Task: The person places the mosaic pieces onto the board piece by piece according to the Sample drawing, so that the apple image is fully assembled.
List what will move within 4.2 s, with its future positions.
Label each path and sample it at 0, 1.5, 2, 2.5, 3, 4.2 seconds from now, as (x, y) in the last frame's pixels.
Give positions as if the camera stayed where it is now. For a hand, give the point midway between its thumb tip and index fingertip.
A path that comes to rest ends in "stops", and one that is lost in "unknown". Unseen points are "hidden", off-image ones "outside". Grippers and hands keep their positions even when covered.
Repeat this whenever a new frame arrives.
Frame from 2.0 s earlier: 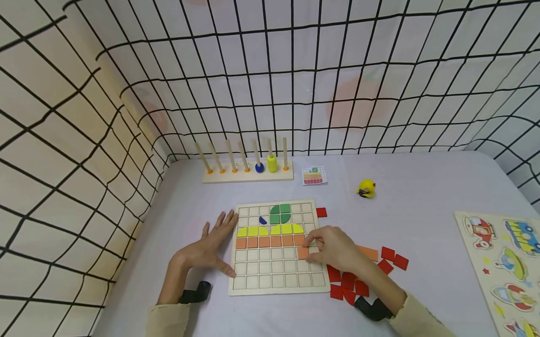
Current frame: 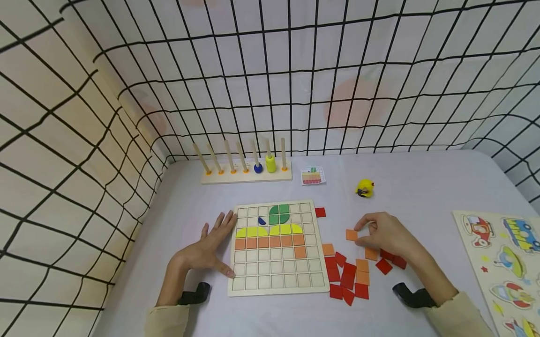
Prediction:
orange square tile: (352, 235) (287, 253) stops
orange square tile: (371, 254) hidden (367, 252) (372, 247) (293, 251) (275, 253)
right hand: (357, 236) (340, 243) (373, 253) (375, 248) (299, 252) (291, 248)

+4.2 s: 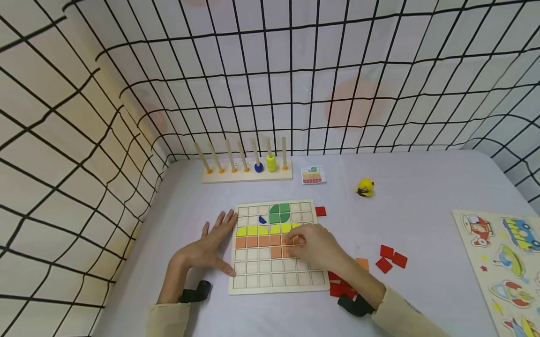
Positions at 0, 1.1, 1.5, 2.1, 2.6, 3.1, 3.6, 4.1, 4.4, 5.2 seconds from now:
orange square tile: (363, 264) (356, 247) (359, 247) (280, 251) (264, 253) stops
orange square tile: (362, 279) (362, 279) (362, 279) (362, 279) (362, 279) (362, 279) (362, 279) (362, 280) (361, 280) (359, 253)
right hand: (291, 247) (360, 245) (364, 247) (289, 251) (272, 254) (268, 253) (322, 241) (363, 277) (367, 279) (364, 252)

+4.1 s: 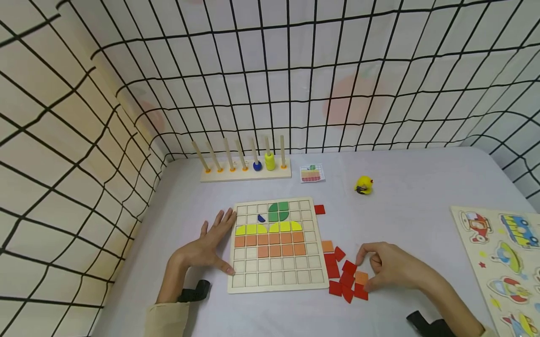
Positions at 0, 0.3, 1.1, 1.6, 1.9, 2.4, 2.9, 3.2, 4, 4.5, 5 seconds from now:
orange square tile: (361, 278) (360, 278) (358, 251) (356, 250) (344, 240) (264, 250) (251, 252) stops
right hand: (362, 275) (366, 277) (363, 250) (362, 251) (347, 241) (273, 252) (259, 252) (255, 253) (268, 246) (334, 240) (335, 241)

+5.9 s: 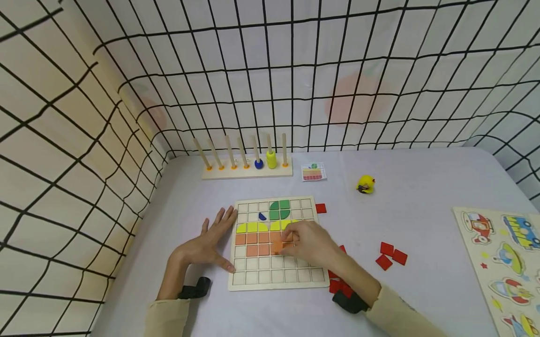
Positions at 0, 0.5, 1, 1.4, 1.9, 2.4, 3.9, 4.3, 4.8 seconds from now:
orange square tile: (278, 246) (242, 252) stops
red square tile: (321, 208) (321, 208) (321, 208) (321, 208) (321, 208) (321, 208) (312, 243) (304, 260) (302, 260)
right hand: (285, 247) (250, 253) (245, 252) (266, 246) (339, 241) (344, 252) (317, 244) (308, 262) (310, 258)

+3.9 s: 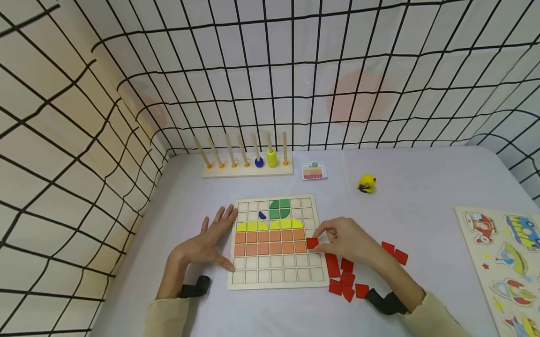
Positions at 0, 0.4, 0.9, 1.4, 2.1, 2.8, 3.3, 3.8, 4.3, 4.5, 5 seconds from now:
red square tile: (312, 242) (304, 260) stops
red square tile: (388, 247) (388, 247) (388, 247) (388, 247) (371, 245) (359, 241) (291, 260) stops
red square tile: (402, 256) (402, 256) (402, 256) (400, 256) (385, 248) stops
right hand: (317, 244) (308, 261) (310, 258) (396, 252) (377, 248) (360, 244) (297, 261) (295, 262) (293, 261) (303, 254) (380, 249)

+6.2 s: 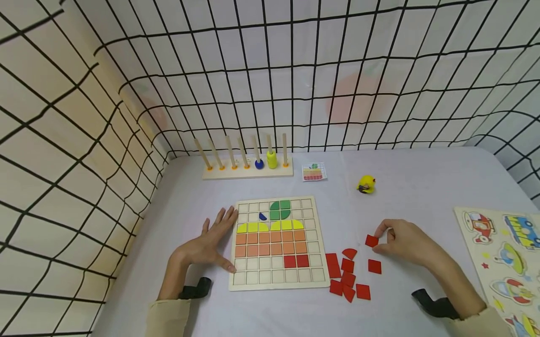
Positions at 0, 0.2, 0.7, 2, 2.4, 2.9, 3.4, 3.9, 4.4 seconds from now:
red square tile: (372, 241) (368, 237) (294, 254) (277, 262) (277, 262) (277, 262) (277, 262) (277, 262) hidden
red square tile: (332, 259) (332, 259) (332, 259) (332, 259) (332, 259) (334, 259) (338, 247) (331, 239) (270, 262)
right hand: (377, 244) (371, 240) (301, 254) (297, 251) (338, 254) (338, 260) (344, 247) (334, 242) (279, 262)

